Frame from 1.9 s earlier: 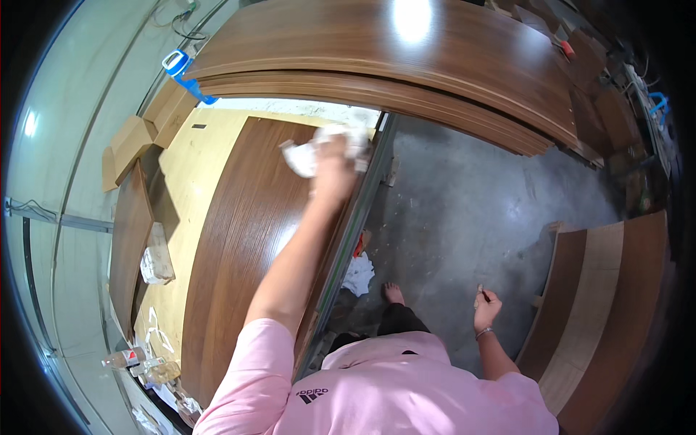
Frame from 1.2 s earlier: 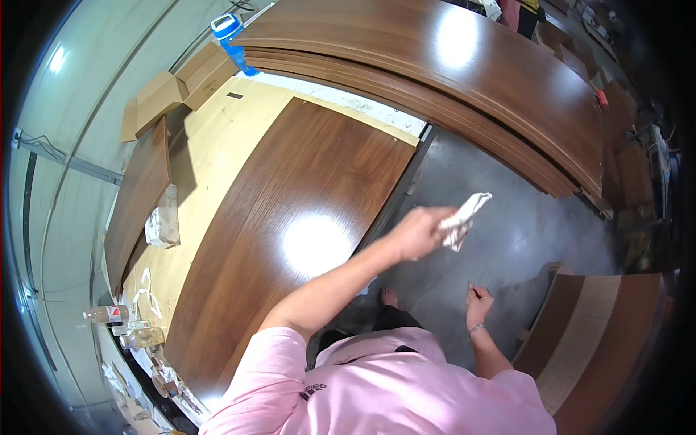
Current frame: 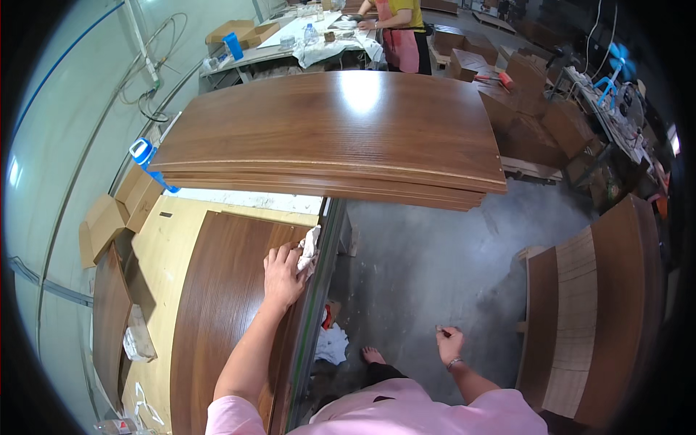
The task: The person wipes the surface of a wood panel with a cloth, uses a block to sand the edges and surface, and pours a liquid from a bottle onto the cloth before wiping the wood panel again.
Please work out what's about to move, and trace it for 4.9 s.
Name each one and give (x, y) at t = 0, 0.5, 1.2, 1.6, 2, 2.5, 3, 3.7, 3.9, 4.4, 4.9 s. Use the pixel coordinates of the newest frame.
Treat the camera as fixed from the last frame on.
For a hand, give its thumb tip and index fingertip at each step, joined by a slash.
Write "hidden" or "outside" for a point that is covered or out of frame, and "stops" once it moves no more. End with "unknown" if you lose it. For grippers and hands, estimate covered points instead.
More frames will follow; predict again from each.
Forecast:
stained white cloth: (309, 249) (267, 232) (188, 248) (171, 281) (246, 208) (226, 289) (244, 264) outside (180, 416) outside outside
glossy brown wood panel: (231, 318) (218, 325) (248, 326) (250, 329) (266, 337) stops
small brown sandpaper piece: (440, 331) (290, 241) (272, 225) (267, 234) (282, 235) (279, 233) (285, 229) (273, 266) (247, 335) (250, 331) (244, 330)
left hand: (304, 269)/(302, 252) (274, 245)/(271, 235) (200, 258)/(195, 256) (181, 292)/(177, 295) (244, 228)/(243, 216) (230, 302)/(227, 290) (251, 283)/(245, 269) outside (189, 418)/(181, 416) outside outside
right hand: (436, 331)/(439, 333) (289, 247)/(292, 246) (273, 229)/(275, 227) (263, 236)/(267, 235) (279, 234)/(280, 231) (276, 233)/(277, 229) (280, 220)/(281, 224) (266, 256)/(264, 258) (242, 330)/(240, 327) (242, 328)/(243, 325) (235, 326)/(238, 327)

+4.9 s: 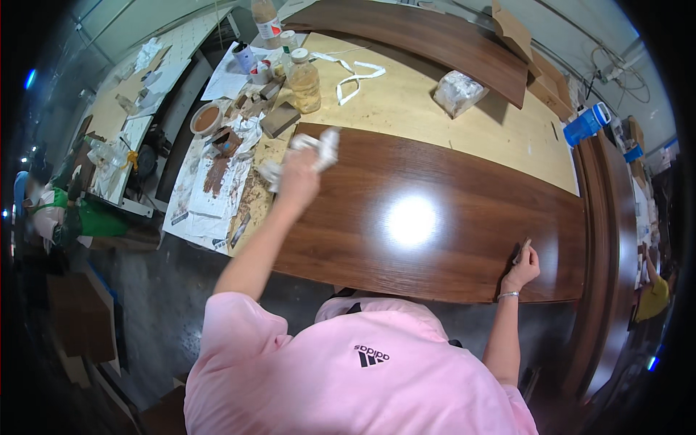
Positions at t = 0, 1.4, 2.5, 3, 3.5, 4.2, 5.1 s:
stained white cloth: (308, 154) (384, 225) (496, 184) (440, 172) (559, 205) (570, 260) (573, 279)
small brown sandpaper piece: (522, 251) (314, 194) hidden hidden hidden hidden hidden
left hand: (312, 169)/(316, 159) (307, 208)/(302, 198) (314, 225)/(317, 213) (305, 220)/(308, 208) (402, 229)/(402, 217) (395, 223)/(392, 212) (393, 221)/(395, 209)
right hand: (527, 244)/(523, 244) (398, 230)/(400, 205) (482, 175)/(493, 163) (409, 176)/(428, 154) (546, 196)/(557, 190) (571, 250)/(565, 258) (577, 270)/(580, 270)

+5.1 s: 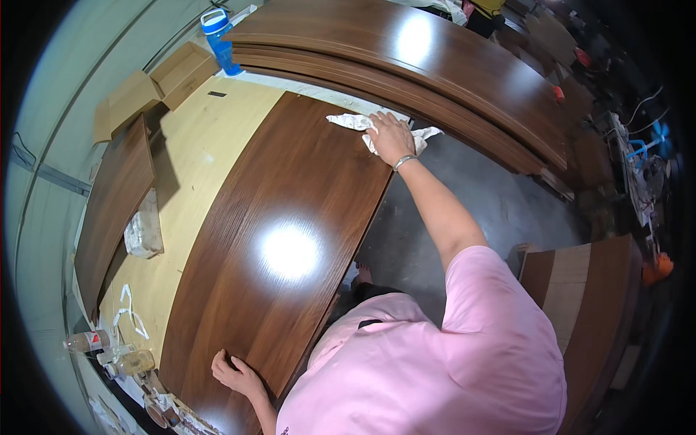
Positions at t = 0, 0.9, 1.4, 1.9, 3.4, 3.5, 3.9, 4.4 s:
stained white cloth: (378, 130) (390, 132) (401, 120) (392, 123) (373, 119) stops
right hand: (368, 124)/(373, 115) (401, 144)/(395, 127) (404, 131)/(402, 125) (405, 134)/(402, 124) (383, 132)/(384, 115) (383, 131)/(384, 116) (376, 126)/(383, 120) (375, 129)/(383, 120)

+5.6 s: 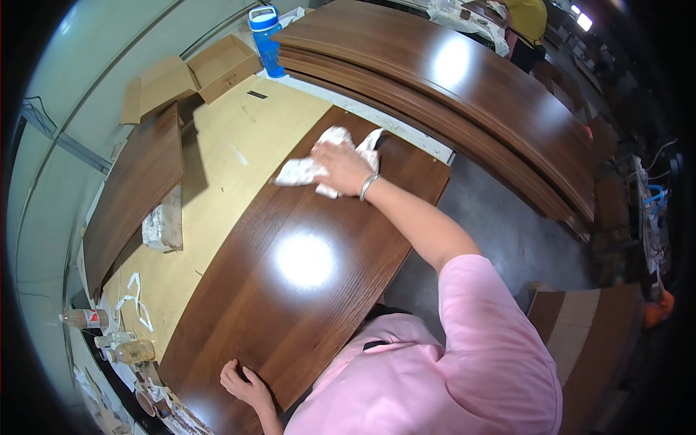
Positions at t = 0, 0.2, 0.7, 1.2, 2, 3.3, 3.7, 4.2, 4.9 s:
stained white cloth: (328, 160) (354, 124) (355, 166) (295, 316) hidden hidden (144, 423) (171, 416) outside
glossy brown wood panel: (299, 266) (299, 266) (299, 266) (299, 266) (302, 249) (287, 234) (240, 199) (271, 221) (312, 256)
left hand: (244, 370)/(235, 364) (246, 371)/(236, 364) (243, 364)/(235, 360) (246, 329)/(236, 311) (182, 388)/(169, 389) (129, 416)/(131, 409) (135, 426)/(133, 415) (161, 423)/(161, 413) outside/(212, 426)
right hand: (317, 180)/(317, 155) (335, 131)/(344, 114) (337, 188)/(341, 163) (268, 352)/(257, 337) (345, 128)/(358, 125) (356, 55)/(360, 77) (387, 3)/(368, 10) (422, 17)/(386, 19) (463, 78)/(443, 90)

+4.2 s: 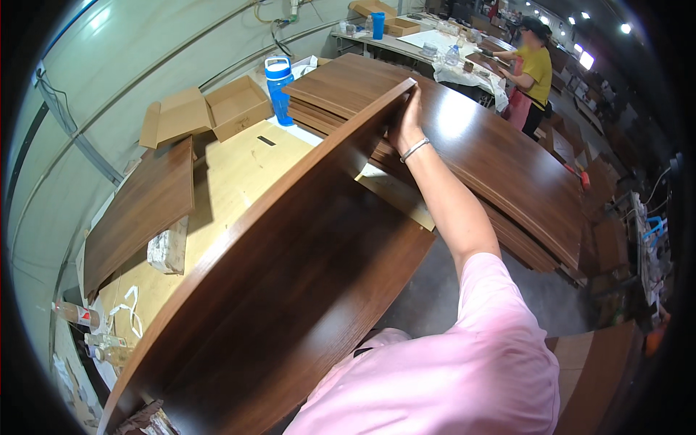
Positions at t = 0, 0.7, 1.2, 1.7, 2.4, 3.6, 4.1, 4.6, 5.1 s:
stained white cloth: (150, 420) outside outside outside outside (267, 394) (268, 357) (234, 371) (233, 368)
glossy brown wood panel: (266, 261) (301, 298) (310, 319) (309, 325) (277, 349) (257, 345) stops
left hand: (139, 424)/(140, 415) outside outside outside outside (261, 364)/(243, 347) outside (151, 390)/(144, 388) (143, 379)/(128, 365)
right hand: (415, 79)/(383, 80) (451, 138)/(432, 149) (470, 177)/(448, 178) (466, 174)/(455, 177) (451, 192)/(444, 194) (267, 363)/(255, 342) (283, 333)/(266, 327) (255, 356)/(241, 345) (256, 355)/(242, 345)

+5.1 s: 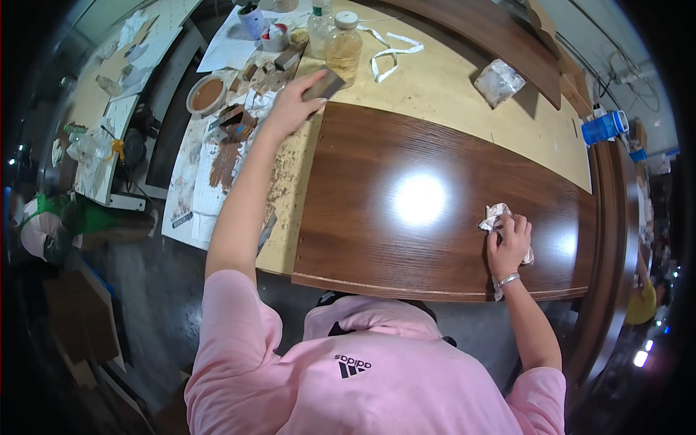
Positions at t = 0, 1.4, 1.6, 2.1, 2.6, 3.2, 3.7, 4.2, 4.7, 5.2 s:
stained white cloth: (501, 228) (434, 243) (434, 243) (409, 191) (390, 228) (401, 219) (489, 208) (495, 188) (494, 189) (492, 195)
gray-brown sanding block: (323, 86) (406, 144) (428, 185) (386, 139) (325, 102) (386, 114) (548, 160) (595, 196) (591, 199) (575, 304)
left hand: (322, 102)/(323, 72) (386, 168)/(396, 139) (406, 205)/(417, 172) (394, 209)/(380, 177) (382, 236)/(378, 208) (363, 236)/(360, 211) (457, 211)/(466, 179) (453, 203)/(462, 183) (449, 200)/(456, 180) (445, 192)/(453, 173)
right hand: (498, 233)/(503, 216) (443, 212)/(467, 155) (438, 218)/(435, 165) (398, 162)/(391, 143) (316, 118)/(326, 92) (375, 135)/(382, 114) (539, 167)/(542, 155) (589, 196)/(594, 196) (585, 199)/(591, 199) (570, 302)/(578, 303)

